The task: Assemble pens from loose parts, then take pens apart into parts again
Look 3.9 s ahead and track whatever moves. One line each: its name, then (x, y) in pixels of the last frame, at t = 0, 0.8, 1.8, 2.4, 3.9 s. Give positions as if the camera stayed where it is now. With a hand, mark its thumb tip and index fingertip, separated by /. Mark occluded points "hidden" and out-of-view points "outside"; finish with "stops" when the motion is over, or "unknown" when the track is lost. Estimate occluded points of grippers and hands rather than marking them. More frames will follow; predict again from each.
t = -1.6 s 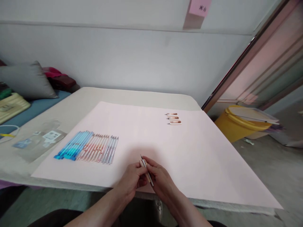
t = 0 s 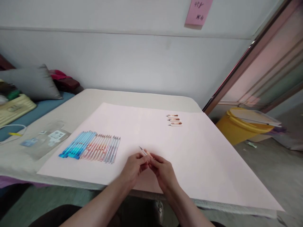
peach and white pen parts: (147, 154) (155, 149) (146, 159) (146, 161) (148, 157)
left hand: (148, 156)/(147, 155) (138, 158)/(139, 160) (140, 154)/(143, 153) (144, 157)/(143, 157) (145, 155)/(144, 153)
right hand: (151, 157)/(150, 152) (159, 153)/(158, 148) (151, 161)/(148, 156) (150, 163)/(147, 158) (155, 156)/(154, 156)

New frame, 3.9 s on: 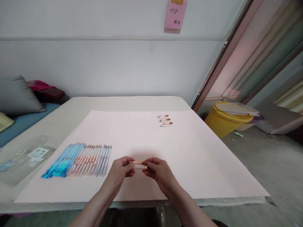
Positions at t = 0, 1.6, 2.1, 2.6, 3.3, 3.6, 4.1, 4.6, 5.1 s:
peach and white pen parts: (139, 165) (166, 137) (167, 133) (168, 129) stops
left hand: (136, 162)/(135, 160) (168, 134)/(166, 135) unknown
right hand: (146, 163)/(146, 162) (162, 154)/(159, 156) (166, 152)/(161, 152) (167, 151)/(162, 151) (166, 151)/(162, 152) (164, 151)/(161, 152) (163, 152)/(159, 152) stops

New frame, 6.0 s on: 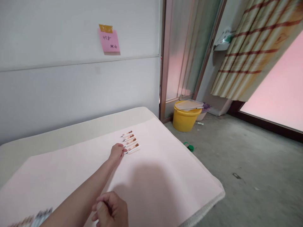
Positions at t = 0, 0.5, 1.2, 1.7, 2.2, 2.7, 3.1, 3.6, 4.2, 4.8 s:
light grey pen: (47, 224) (47, 224) (47, 224) (47, 224) (49, 222) outside outside outside outside (72, 219)
left hand: (124, 146)/(124, 146) (134, 153)/(134, 153) (125, 157)/(127, 155) outside outside outside outside outside outside (48, 226)/outside
right hand: (100, 207)/(95, 203) (100, 206)/(94, 207) (101, 204)/(95, 205) (87, 225)/(85, 226) outside outside outside outside outside outside

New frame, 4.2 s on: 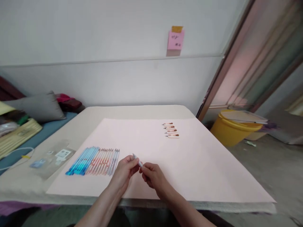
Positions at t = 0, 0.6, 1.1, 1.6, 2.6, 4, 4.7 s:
light grey pen: (140, 163) (143, 155) (139, 152) (142, 152) (142, 154) (145, 154) (145, 156)
left hand: (139, 158)/(138, 161) (141, 151)/(141, 153) (136, 147)/(139, 146) (141, 147)/(142, 148) (140, 150)/(142, 148) (141, 151)/(141, 147) (142, 150)/(142, 146)
right hand: (142, 167)/(142, 173) (144, 157)/(144, 163) (140, 153)/(143, 162) (142, 153)/(144, 161) (143, 156)/(144, 162) (146, 157)/(147, 164) (147, 158)/(148, 163)

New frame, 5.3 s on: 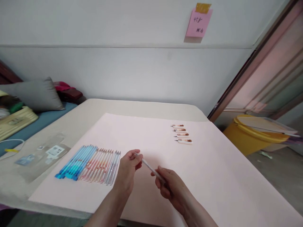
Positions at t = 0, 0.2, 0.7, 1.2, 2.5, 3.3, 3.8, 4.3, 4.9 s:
light grey pen: (150, 168) (148, 165) (148, 163) (132, 153) (139, 154) (134, 151) (136, 153) (139, 155) (136, 156)
translucent pen barrel: hidden hidden hidden (157, 164) (165, 161) (171, 159) (169, 160) (168, 161) (171, 160)
white pen refill: hidden hidden hidden (141, 156) (153, 164) (157, 162) stops
left hand: (142, 154)/(140, 151) (141, 152)/(141, 152) (143, 154)/(143, 156) (135, 148)/(134, 151) (142, 152)/(142, 154) (136, 149)/(137, 151) (138, 150)/(139, 153) (142, 153)/(143, 155) (138, 153)/(138, 154)
right hand: (158, 167)/(153, 175) (156, 170)/(155, 175) (158, 168)/(157, 173) (162, 165)/(161, 171) (163, 171)/(165, 170) (169, 170)/(171, 168) (168, 170)/(170, 168) (167, 171)/(168, 169) (169, 169)/(171, 169)

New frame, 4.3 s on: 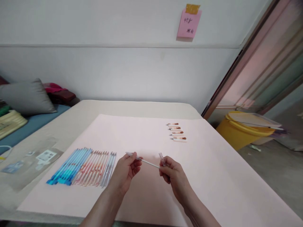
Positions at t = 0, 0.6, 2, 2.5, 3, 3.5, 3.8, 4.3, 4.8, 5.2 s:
light grey pen: (134, 156) (131, 156) (145, 164) (146, 165) (150, 169) (148, 167) (148, 165) (150, 164) (162, 156) (181, 145)
translucent pen barrel: (162, 160) (166, 159) (157, 164) (159, 167) (154, 171) (152, 169) (151, 166) (151, 163) (164, 155) (183, 144)
white pen refill: (150, 163) (152, 162) (147, 164) (148, 167) (151, 171) (149, 167) (148, 166) (150, 166) (163, 157) (181, 146)
left hand: (137, 153)/(138, 155) (133, 154)/(133, 155) (150, 164)/(149, 163) (151, 166)/(150, 168) (156, 172)/(157, 171) (155, 169)/(152, 169) (154, 167)/(150, 166) (147, 159)/(146, 160) (151, 160)/(148, 156) (152, 160)/(149, 158)
right hand: (162, 169)/(163, 168) (164, 167)/(165, 167) (157, 172)/(157, 172) (158, 163)/(156, 167) (152, 169)/(148, 169) (154, 170)/(155, 168) (153, 170)/(152, 166) (155, 165)/(156, 162) (170, 156)/(170, 153) (187, 145)/(187, 143)

